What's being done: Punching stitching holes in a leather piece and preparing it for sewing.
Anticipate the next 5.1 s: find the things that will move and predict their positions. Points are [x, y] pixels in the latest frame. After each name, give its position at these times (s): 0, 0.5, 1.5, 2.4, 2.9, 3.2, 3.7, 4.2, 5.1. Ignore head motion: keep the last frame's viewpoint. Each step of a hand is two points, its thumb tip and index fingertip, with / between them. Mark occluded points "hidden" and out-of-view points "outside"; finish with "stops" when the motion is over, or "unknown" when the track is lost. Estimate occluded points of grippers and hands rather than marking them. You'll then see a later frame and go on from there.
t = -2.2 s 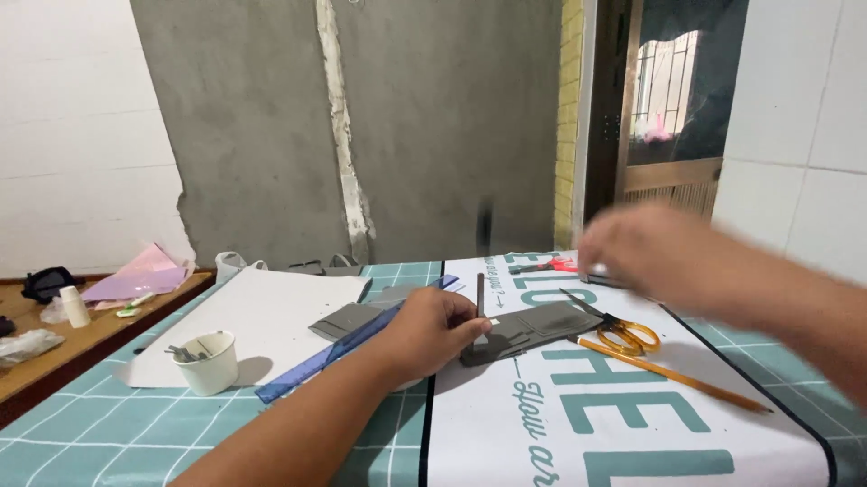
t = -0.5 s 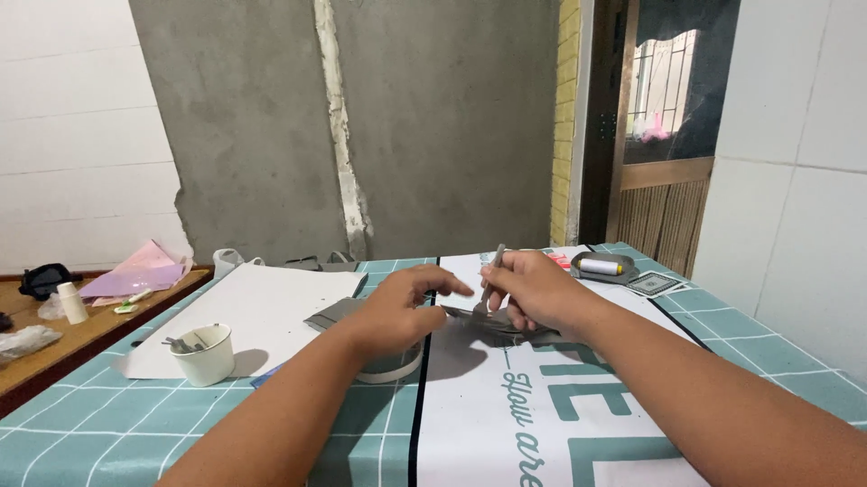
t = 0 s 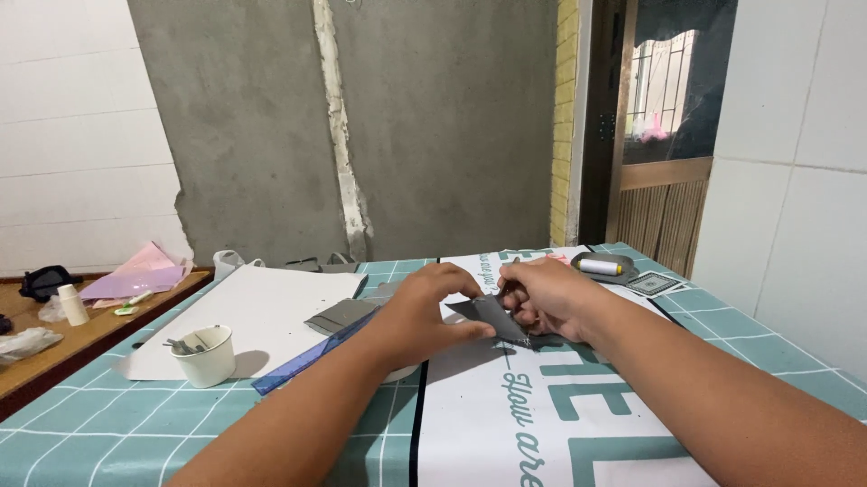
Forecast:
metal pronged stitching chisel: [507, 281] [498, 282] [521, 250] [503, 241] [508, 240] [517, 238] [530, 237] [529, 255] hidden
long gray leather piece: [499, 319] [503, 324] [502, 298] [493, 294] [500, 298] [501, 294] [504, 289] [507, 290] [506, 307]
small gray leather square: hidden hidden hidden hidden [479, 291] [473, 285] [470, 341] [492, 343] [499, 354]
left hand: [483, 331]/[481, 299] [493, 330]/[484, 317] [477, 296]/[456, 301] [500, 309]/[477, 318] [481, 312]/[476, 307] [471, 312]/[468, 314] [470, 291]/[450, 318] [479, 347]/[465, 335] [501, 306]/[497, 279]
right hand: [501, 270]/[497, 290] [489, 270]/[486, 291] [521, 236]/[509, 252] [502, 225]/[496, 239] [508, 222]/[499, 237] [516, 221]/[506, 236] [534, 220]/[520, 238] [526, 240]/[523, 257] [507, 265]/[511, 279]

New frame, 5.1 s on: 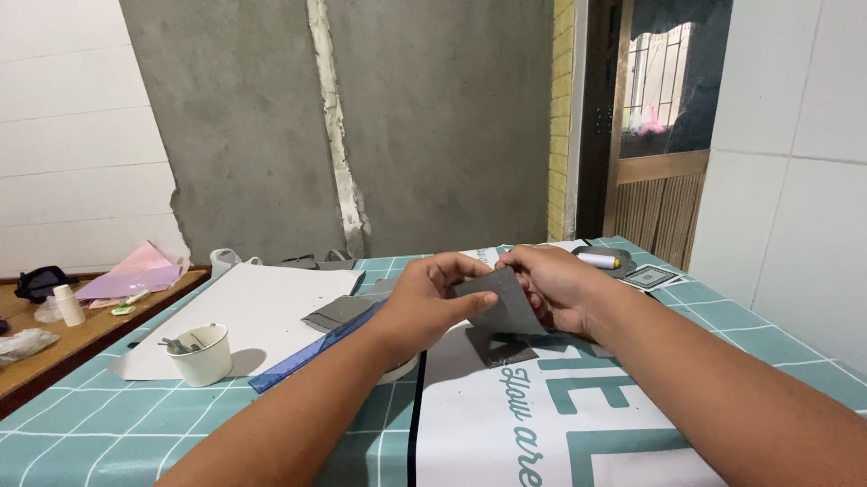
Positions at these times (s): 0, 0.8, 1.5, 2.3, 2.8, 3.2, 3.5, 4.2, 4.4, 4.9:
metal pronged stitching chisel: hidden [546, 237] [572, 361] [557, 363] stops
long gray leather piece: [504, 303] [492, 291] [473, 278] [471, 265] [397, 191] [377, 212] [360, 212] [363, 219] [351, 221] [352, 230]
left hand: [499, 302]/[495, 275] [482, 281]/[475, 251] [447, 264]/[440, 250] [449, 234]/[443, 225] [402, 168]/[393, 158] [367, 165]/[360, 157] [352, 167]/[347, 159] [333, 163]/[324, 164] [333, 170]/[326, 169] [340, 174]/[326, 170]
right hand: [504, 261]/[508, 274] [549, 219]/[541, 231] [542, 366]/[560, 350] [498, 259]/[491, 249] [566, 206]/[557, 210] [478, 283]/[488, 284] [415, 283]/[421, 279] [413, 288]/[419, 273] [428, 275]/[432, 266] [647, 269]/[650, 270]

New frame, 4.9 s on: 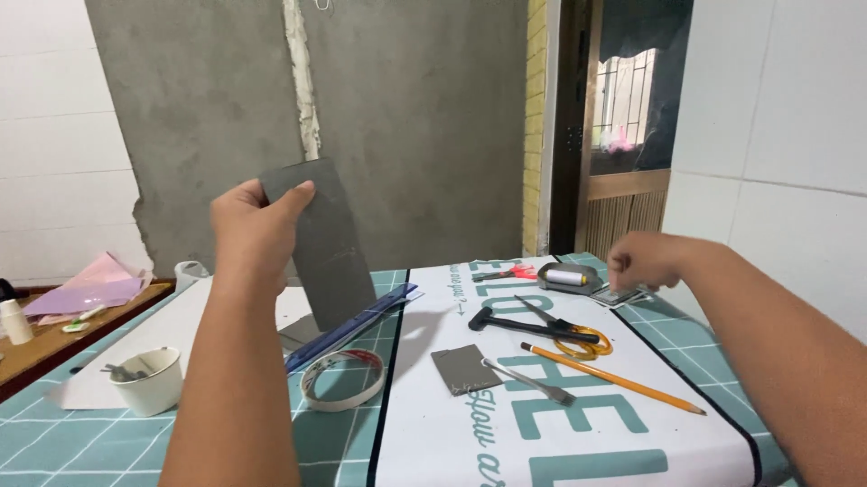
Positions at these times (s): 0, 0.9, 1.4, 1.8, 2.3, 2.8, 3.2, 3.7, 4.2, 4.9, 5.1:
long gray leather piece: [324, 246] [332, 253] [342, 256] [388, 262] [424, 272] [432, 274] [454, 284] [452, 288] [452, 290] [455, 286] [454, 267]
needle with white thread: hidden hidden hidden [552, 222] [539, 209] [499, 226] [476, 221] [489, 230] [490, 223] [496, 221] [502, 215]
left hand: [311, 189]/[298, 185] [321, 205]/[305, 199] [339, 206]/[326, 198] [399, 209]/[392, 200] [437, 222]/[434, 211] [449, 222]/[446, 212] [460, 210]/[461, 209] [465, 223]/[467, 220] [468, 224]/[467, 217] [473, 225]/[479, 213] [465, 218]/[484, 204]
right hand: [616, 285]/[619, 285] [612, 294]/[626, 303] [598, 282]/[610, 290] [568, 230]/[554, 227] [560, 218]/[545, 203] [509, 228]/[499, 228] [495, 227]/[478, 229] [499, 241]/[486, 242] [500, 235]/[491, 240] [503, 232]/[492, 238] [505, 228]/[495, 234]

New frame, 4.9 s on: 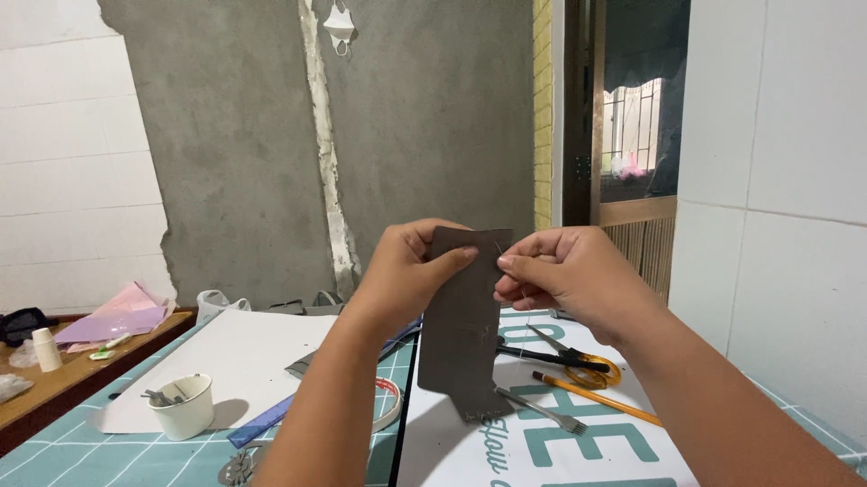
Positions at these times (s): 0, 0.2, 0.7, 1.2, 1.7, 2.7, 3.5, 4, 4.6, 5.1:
long gray leather piece: [462, 313] [461, 294] [459, 293] [459, 293] [458, 295] [463, 292] [467, 282] [462, 307] [467, 317] [467, 309]
left hand: [478, 255]/[483, 244] [470, 249]/[488, 236] [475, 246]/[497, 240] [477, 248]/[494, 243] [476, 248]/[496, 247] [481, 242]/[499, 241] [458, 223]/[471, 208] [466, 242]/[467, 236] [479, 251]/[478, 242] [472, 260]/[483, 242]
right hand: [506, 262]/[496, 267] [508, 258]/[499, 263] [513, 254]/[502, 251] [516, 252]/[501, 247] [512, 249]/[503, 250] [506, 251]/[500, 252] [504, 257]/[505, 235] [507, 260]/[504, 257] stops

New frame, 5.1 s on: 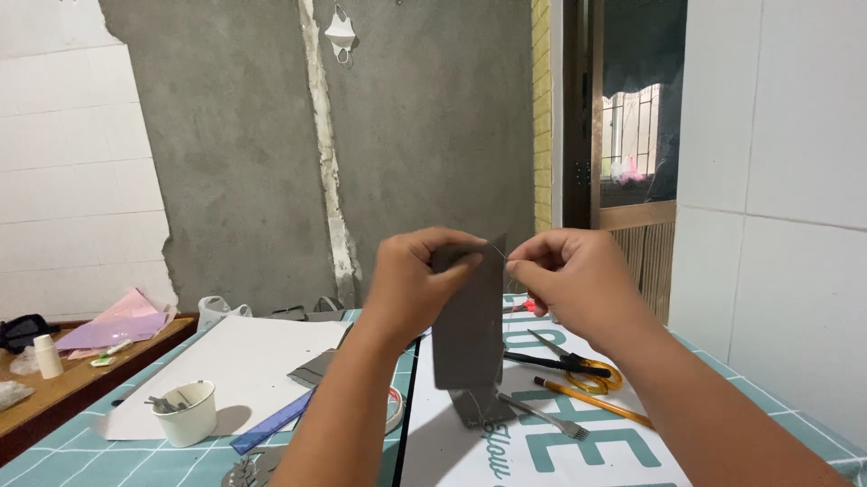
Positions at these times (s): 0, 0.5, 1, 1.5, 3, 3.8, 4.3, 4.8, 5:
long gray leather piece: [469, 314] [463, 294] [467, 292] [468, 298] [478, 295] [475, 288] [482, 273] [477, 321] [480, 339]
left hand: [473, 264]/[485, 246] [477, 253]/[494, 247] [477, 247]/[495, 247] [475, 237]/[500, 236] [483, 246]/[509, 245] [494, 247]/[499, 257] [493, 250]/[494, 262] [486, 263]/[488, 236] [487, 271]/[487, 251]
right hand: [520, 270]/[509, 267] [513, 267]/[500, 256] [525, 252]/[506, 240] [528, 244]/[512, 234] [520, 254]/[512, 244] [505, 271]/[515, 216] [498, 273]/[519, 210] [526, 251]/[519, 247] [527, 238]/[510, 258]

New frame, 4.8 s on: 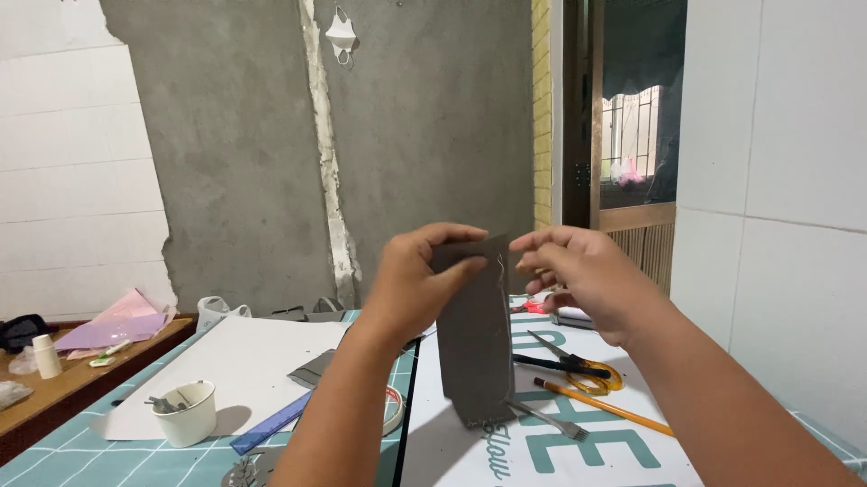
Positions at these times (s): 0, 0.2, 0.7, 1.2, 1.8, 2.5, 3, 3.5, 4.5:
long gray leather piece: [475, 323] [478, 342] [486, 343] [485, 338] [465, 323] [457, 318] [471, 339] [464, 345] [464, 338]
needle with white thread: [501, 265] [515, 261] [527, 259] [522, 245] [536, 282] [644, 293] [528, 254] [523, 257] [593, 247]
left hand: [484, 265]/[486, 239] [485, 273]/[486, 253] [502, 281]/[500, 259] [498, 276]/[494, 260] [472, 257]/[468, 244] [450, 246]/[447, 240] [478, 264]/[473, 253] [484, 278]/[485, 264] [474, 268]/[473, 254]
right hand: [524, 254]/[517, 250] [525, 241]/[509, 261] [520, 252]/[509, 273] [531, 236]/[513, 246] [550, 293]/[542, 298] [662, 300]/[664, 314] [526, 249]/[522, 266] [534, 246]/[522, 262] [596, 232]/[590, 242]

